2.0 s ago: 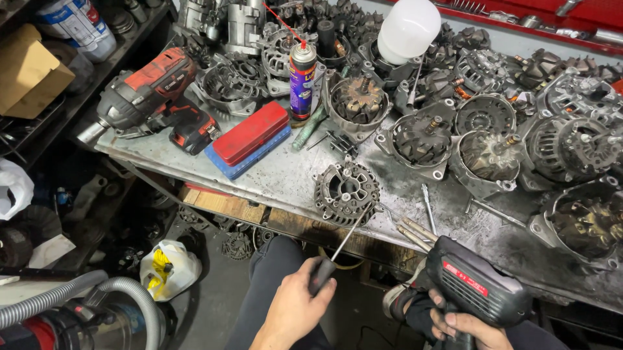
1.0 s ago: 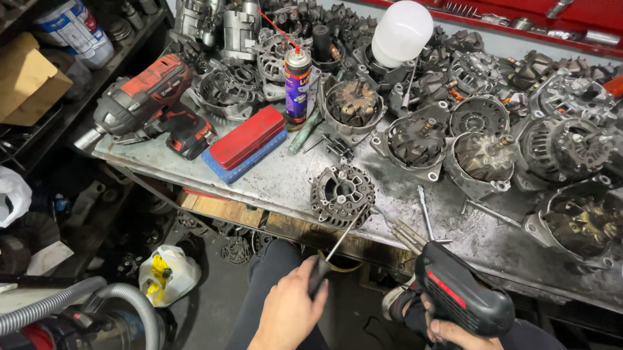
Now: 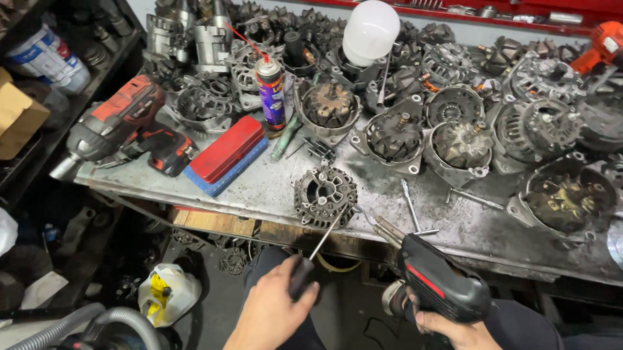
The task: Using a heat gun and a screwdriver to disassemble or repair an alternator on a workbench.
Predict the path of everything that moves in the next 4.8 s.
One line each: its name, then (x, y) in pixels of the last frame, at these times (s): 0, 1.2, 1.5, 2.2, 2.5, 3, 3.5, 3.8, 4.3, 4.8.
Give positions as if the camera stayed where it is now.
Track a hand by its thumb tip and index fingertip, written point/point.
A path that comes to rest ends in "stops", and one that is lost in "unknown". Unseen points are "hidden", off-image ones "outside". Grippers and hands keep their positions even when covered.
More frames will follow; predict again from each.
black soldering gun with red label: (441, 281) (439, 281) (439, 279) (445, 273) (448, 271) (450, 271) stops
dark-handled screwdriver: (305, 268) (283, 259) (262, 234) (254, 181) (288, 165) (305, 151) (311, 145) (312, 142) (312, 142) (318, 119)
left hand: (312, 289)/(298, 259) (287, 279)/(277, 256) (268, 250)/(243, 234) (247, 179)/(225, 157) (264, 157)/(275, 143) (288, 134)/(300, 132) (299, 130)/(313, 128) (299, 129)/(315, 131) (293, 119)/(322, 140) (305, 92)/(326, 124)
right hand: (420, 320)/(413, 295) (418, 319)/(412, 291) (418, 318)/(412, 288) (425, 315)/(416, 275) (428, 313)/(416, 269) (428, 316)/(420, 298) (429, 316)/(419, 297) (429, 315)/(420, 297) (430, 313)/(420, 294) (433, 311)/(423, 257)

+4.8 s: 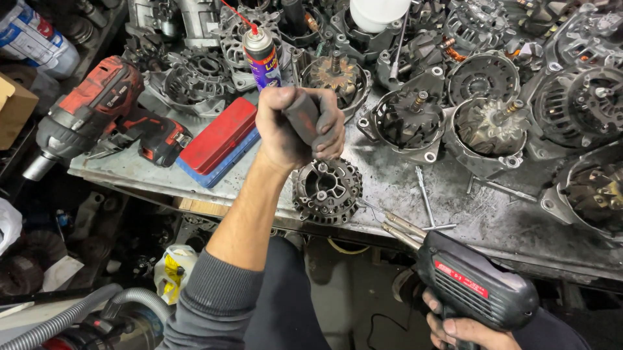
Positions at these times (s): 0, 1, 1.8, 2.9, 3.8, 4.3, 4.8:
black soldering gun with red label: (473, 283) (471, 279) (472, 281) (465, 277) (463, 275) (466, 274) (461, 276)
dark-handled screwdriver: (307, 124) (303, 130) (372, 145) (370, 127) (373, 140) (361, 142) (341, 122)
left hand: (286, 92)/(318, 129) (286, 99)/(317, 130) (375, 124)/(397, 140) (390, 114)/(402, 121) (372, 119)/(392, 133) (364, 124)/(383, 143) (355, 114)/(371, 114)
right hand: (450, 334)/(439, 270) (448, 329)/(434, 289) (451, 330)/(437, 271) (446, 324)/(430, 281) (443, 325)/(429, 299) (445, 322)/(432, 297) (438, 322)/(423, 291)

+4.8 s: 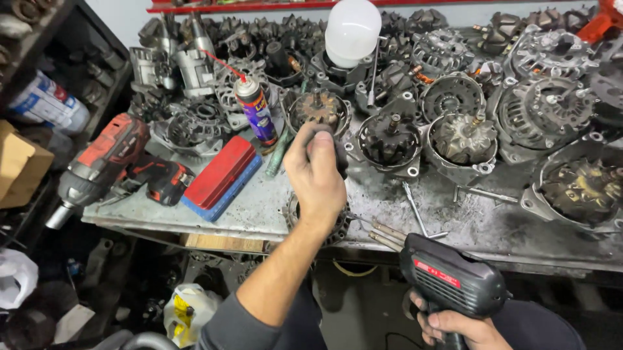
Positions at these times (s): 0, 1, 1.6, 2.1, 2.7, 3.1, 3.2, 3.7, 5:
black soldering gun with red label: (450, 277) (448, 277) (446, 277) (446, 278) (447, 279) (446, 281) (446, 281) (443, 278) (430, 285)
dark-handled screwdriver: (315, 147) (272, 214) (269, 243) (338, 312) (331, 318) (336, 319) (334, 318) (313, 306) (262, 229)
round alternator end housing with rectifier: (319, 216) (319, 216) (319, 216) (319, 216) (319, 216) (319, 216) (319, 216) (319, 216) (307, 227)
left hand: (326, 139)/(339, 138) (240, 200)/(245, 205) (262, 237)/(263, 237) (354, 329)/(337, 303) (340, 346)/(322, 309) (348, 348)/(328, 311) (346, 347)/(327, 310) (318, 337)/(304, 298) (299, 256)/(264, 223)
right hand: (434, 324)/(418, 296) (434, 324)/(417, 295) (432, 324)/(415, 300) (432, 324)/(415, 299) (433, 322)/(415, 301) (433, 327)/(415, 296) (433, 326)/(416, 302) (426, 320)/(411, 303) (415, 332)/(403, 314)

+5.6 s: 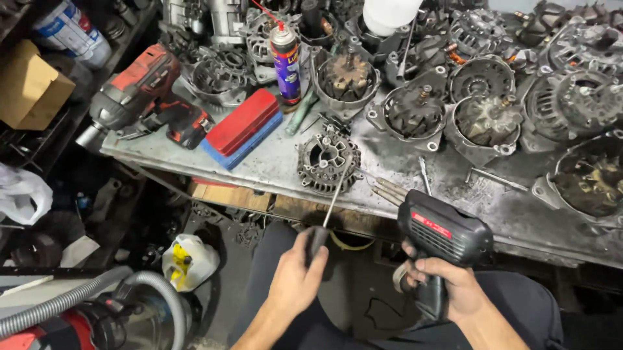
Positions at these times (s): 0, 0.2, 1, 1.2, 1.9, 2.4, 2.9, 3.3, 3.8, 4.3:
dark-handled screwdriver: (317, 240) (322, 248) (327, 246) (330, 251) (324, 242) (316, 238) (305, 228) (297, 232) (308, 235) (301, 230)
left hand: (322, 253)/(316, 231) (325, 262)/(322, 242) (331, 257)/(328, 242) (328, 254)/(335, 242) (329, 252)/(326, 235) (318, 250)/(311, 226) (307, 243)/(299, 212) (298, 230)/(309, 223) (301, 229)/(323, 227) (306, 240)/(300, 229)
right hand: (422, 266)/(410, 243) (420, 265)/(410, 244) (423, 265)/(410, 248) (422, 264)/(411, 247) (424, 261)/(412, 239) (425, 262)/(414, 230) stops

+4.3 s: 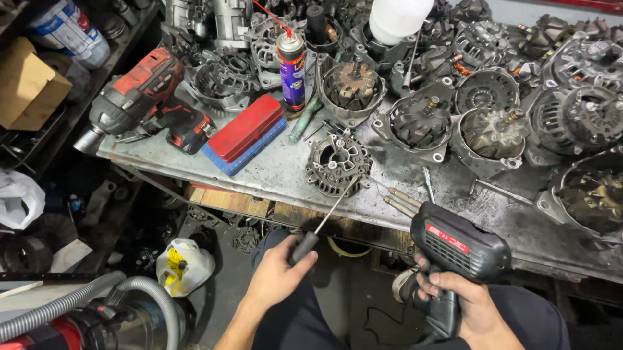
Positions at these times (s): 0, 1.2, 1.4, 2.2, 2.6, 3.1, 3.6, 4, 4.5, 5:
dark-handled screwdriver: (305, 246) (300, 167) (289, 157) (285, 244) (287, 238) (248, 149) (306, 96) (313, 102) (306, 105) (338, 85)
left hand: (310, 257)/(304, 244) (308, 185)/(301, 165) (297, 178)/(290, 155) (290, 261)/(283, 239) (292, 255)/(284, 232) (257, 149)/(241, 122) (278, 72)/(302, 81) (291, 80)/(311, 89) (280, 80)/(303, 93) (325, 56)/(341, 80)
right hand: (435, 281)/(425, 246) (428, 281)/(421, 247) (426, 287)/(418, 255) (423, 286)/(417, 247) (424, 287)/(419, 246) (424, 285)/(417, 243) (422, 280)/(415, 243) (425, 280)/(421, 233) stops

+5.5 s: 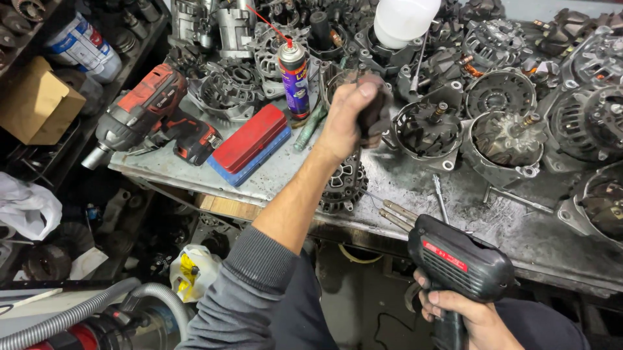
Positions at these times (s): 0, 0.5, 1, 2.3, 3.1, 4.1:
dark-handled screwdriver: (370, 112) (355, 101) (392, 130) (409, 134) (275, 141) (290, 278)
left hand: (371, 87)/(385, 107) (377, 90)/(375, 95) (403, 122)/(412, 126) (426, 134)/(427, 138) (252, 117)/(250, 112) (285, 288)/(283, 253)

